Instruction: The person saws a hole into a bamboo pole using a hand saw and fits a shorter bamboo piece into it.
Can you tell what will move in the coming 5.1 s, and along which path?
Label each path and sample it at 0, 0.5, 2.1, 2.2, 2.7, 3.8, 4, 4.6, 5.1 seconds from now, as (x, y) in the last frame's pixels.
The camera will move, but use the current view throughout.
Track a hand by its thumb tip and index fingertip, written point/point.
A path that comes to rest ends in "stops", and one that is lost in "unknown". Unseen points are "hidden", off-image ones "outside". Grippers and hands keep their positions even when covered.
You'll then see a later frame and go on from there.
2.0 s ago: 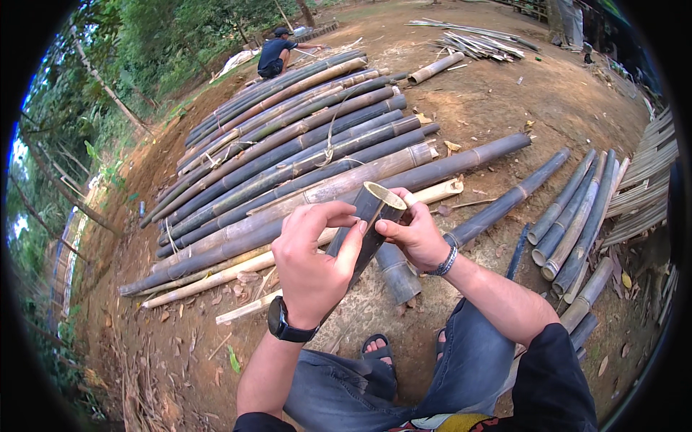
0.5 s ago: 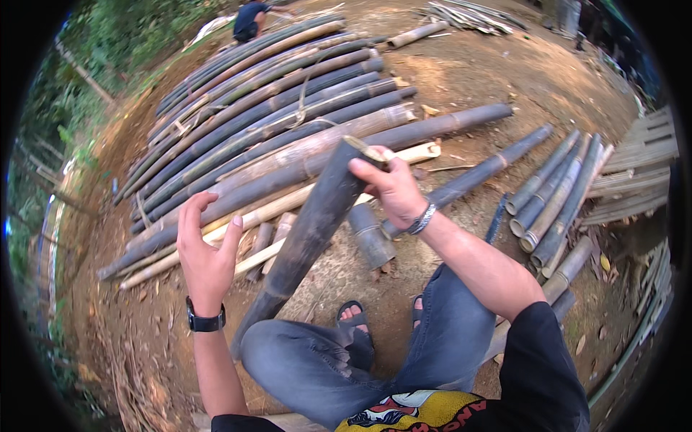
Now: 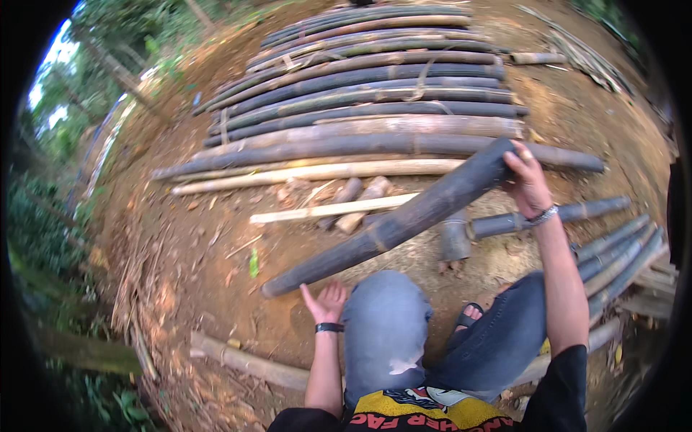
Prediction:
shorter dark bamboo tube: (395, 227) (477, 221) (619, 233) (624, 240) (623, 238) (615, 241) stops
longer dark bamboo pole: (546, 215) (546, 215) (546, 215) (546, 215) (546, 215) (546, 216) (545, 219) (455, 222) (443, 233)
split bamboo slat, pale inside and dark outside: (335, 208) (335, 208) (335, 208) (335, 208) (335, 208) (335, 208) (335, 208) (335, 208) (354, 210)
left hand: (302, 285)/(329, 285) (273, 243)/(292, 233) (375, 219)/(376, 193) (353, 213)/(351, 194) (358, 207)/(353, 191) (354, 207)/(348, 185) (317, 207)/(308, 183) (344, 265)/(327, 225) (351, 262)/(342, 240)
right hand: (505, 151)/(500, 142) (538, 196)/(537, 170) (586, 255)/(587, 269) (588, 251)/(590, 268) (585, 250)/(592, 271) (530, 234)/(523, 203) (528, 233)/(522, 210) (393, 254)/(382, 228) (444, 210)/(447, 194)

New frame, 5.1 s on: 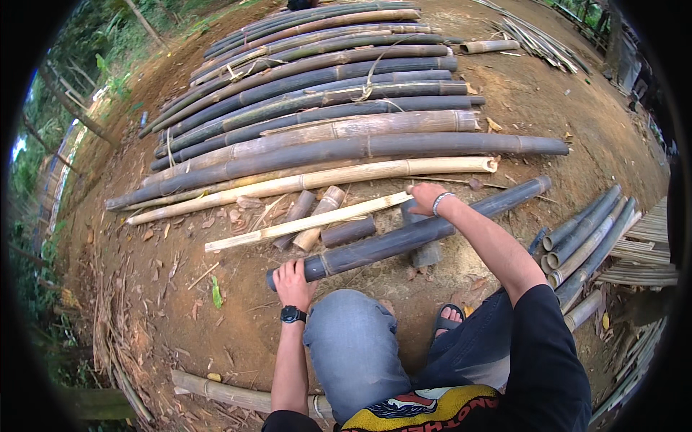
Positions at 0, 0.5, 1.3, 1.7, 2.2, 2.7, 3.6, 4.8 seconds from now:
longer dark bamboo pole: (409, 237) (413, 241) (423, 232) (423, 232) (417, 231) (416, 229) (428, 232) (436, 221)
split bamboo slat, pale inside and dark outside: (311, 222) (320, 223) (362, 209) (377, 248) (394, 244) (398, 253) (414, 240) (420, 231)
left hand: (316, 280)/(303, 259) (322, 287)/(306, 262) (320, 281)/(280, 277) (255, 301)/(257, 294) (267, 281)/(262, 276) (281, 278)/(276, 273) (275, 268)/(268, 273) (282, 259)/(268, 260)
right hand: (408, 214)/(410, 197) (382, 210)/(376, 204) (473, 206)/(472, 192) (502, 234)/(502, 222) (516, 224)/(515, 214) (509, 220)/(509, 203) (487, 224)/(495, 198) (494, 219)/(490, 197)

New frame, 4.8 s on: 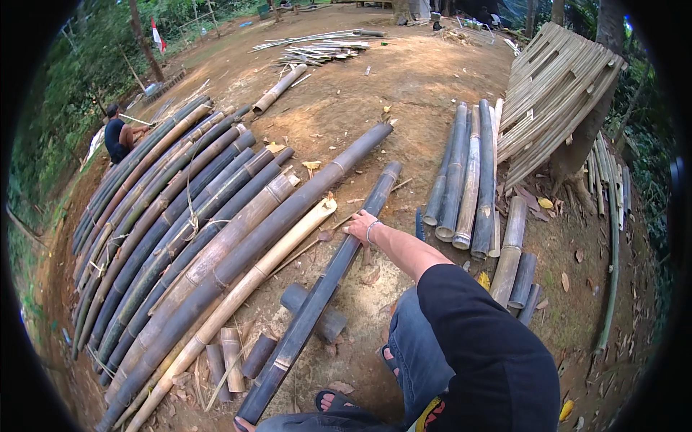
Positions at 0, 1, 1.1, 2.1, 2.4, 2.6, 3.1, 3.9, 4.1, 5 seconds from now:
longer dark bamboo pole: (328, 283) (313, 336) (313, 342) (315, 329) (316, 332) (316, 332) (317, 332) (313, 336) stops
split bamboo slat, pale inside and dark outside: (303, 322) (275, 382) (273, 388) (290, 355) (289, 357) (289, 356) (286, 363) stops
left hand: (232, 410)/(226, 415) outside outside outside outside outside outside outside stops
right hand: (369, 246)/(351, 232) (323, 323)/(306, 307) (324, 326)/(305, 309) (350, 272)/(330, 258) (347, 271)/(336, 259) (348, 275)/(332, 259) (346, 295)/(314, 276) (344, 293)/(320, 278) (344, 298)/(320, 284) (344, 299)/(321, 285)

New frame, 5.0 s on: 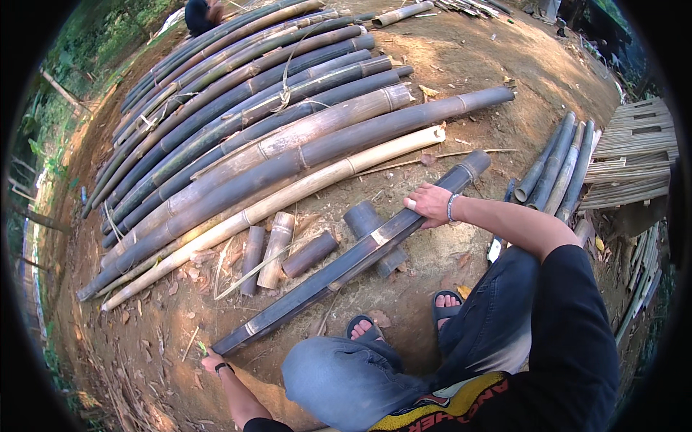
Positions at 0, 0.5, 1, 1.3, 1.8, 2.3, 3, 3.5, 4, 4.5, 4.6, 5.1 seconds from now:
longer dark bamboo pole: (360, 260) (360, 258) (359, 257) (363, 252) (350, 256) (351, 256) (345, 259) (350, 250) (360, 246) (354, 250) (351, 255) (352, 257)
split bamboo slat, pale inside and dark outside: (324, 278) (329, 275) (322, 276) (318, 274) (299, 287) (299, 287) (297, 288) (303, 282) (317, 274) (308, 281) stops
hand saw with white and black handle: (495, 247) (495, 247) (495, 247) (495, 247) (495, 247) (495, 247) (495, 247) (495, 247) (503, 246) (498, 246) (505, 250) (444, 251)
left hand: (206, 345)/(209, 359) (199, 345)/(206, 358) (192, 331)/(180, 334) (313, 262)/(288, 221) (381, 252)/(363, 228) (380, 252)/(362, 231) (377, 254)/(359, 231) (377, 236)/(368, 212) (386, 240)/(374, 223) (394, 240)/(382, 221) stops
right hand: (424, 227)/(408, 203) (423, 229)/(408, 207) (417, 231)/(402, 207) (408, 237)/(393, 213) (394, 247)/(373, 220) (441, 216)/(445, 213) (386, 221)/(387, 222) (378, 219)/(380, 220) (466, 249)/(482, 244) (483, 263)/(492, 260) (489, 267)/(498, 262) (432, 270)/(441, 261)

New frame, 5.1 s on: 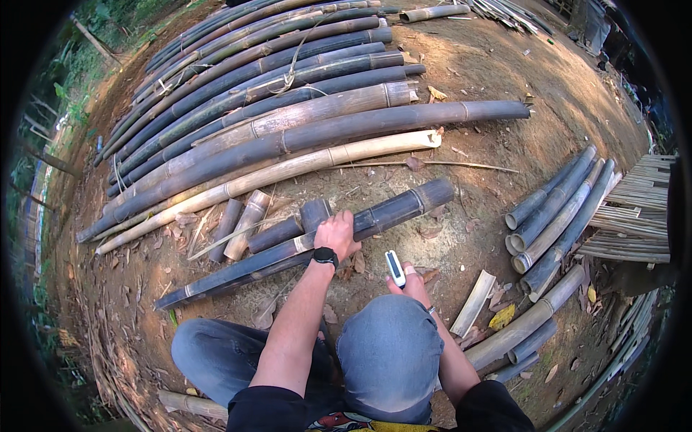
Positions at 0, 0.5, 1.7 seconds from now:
hand saw with white and black handle: (394, 264) (390, 263) (394, 279)

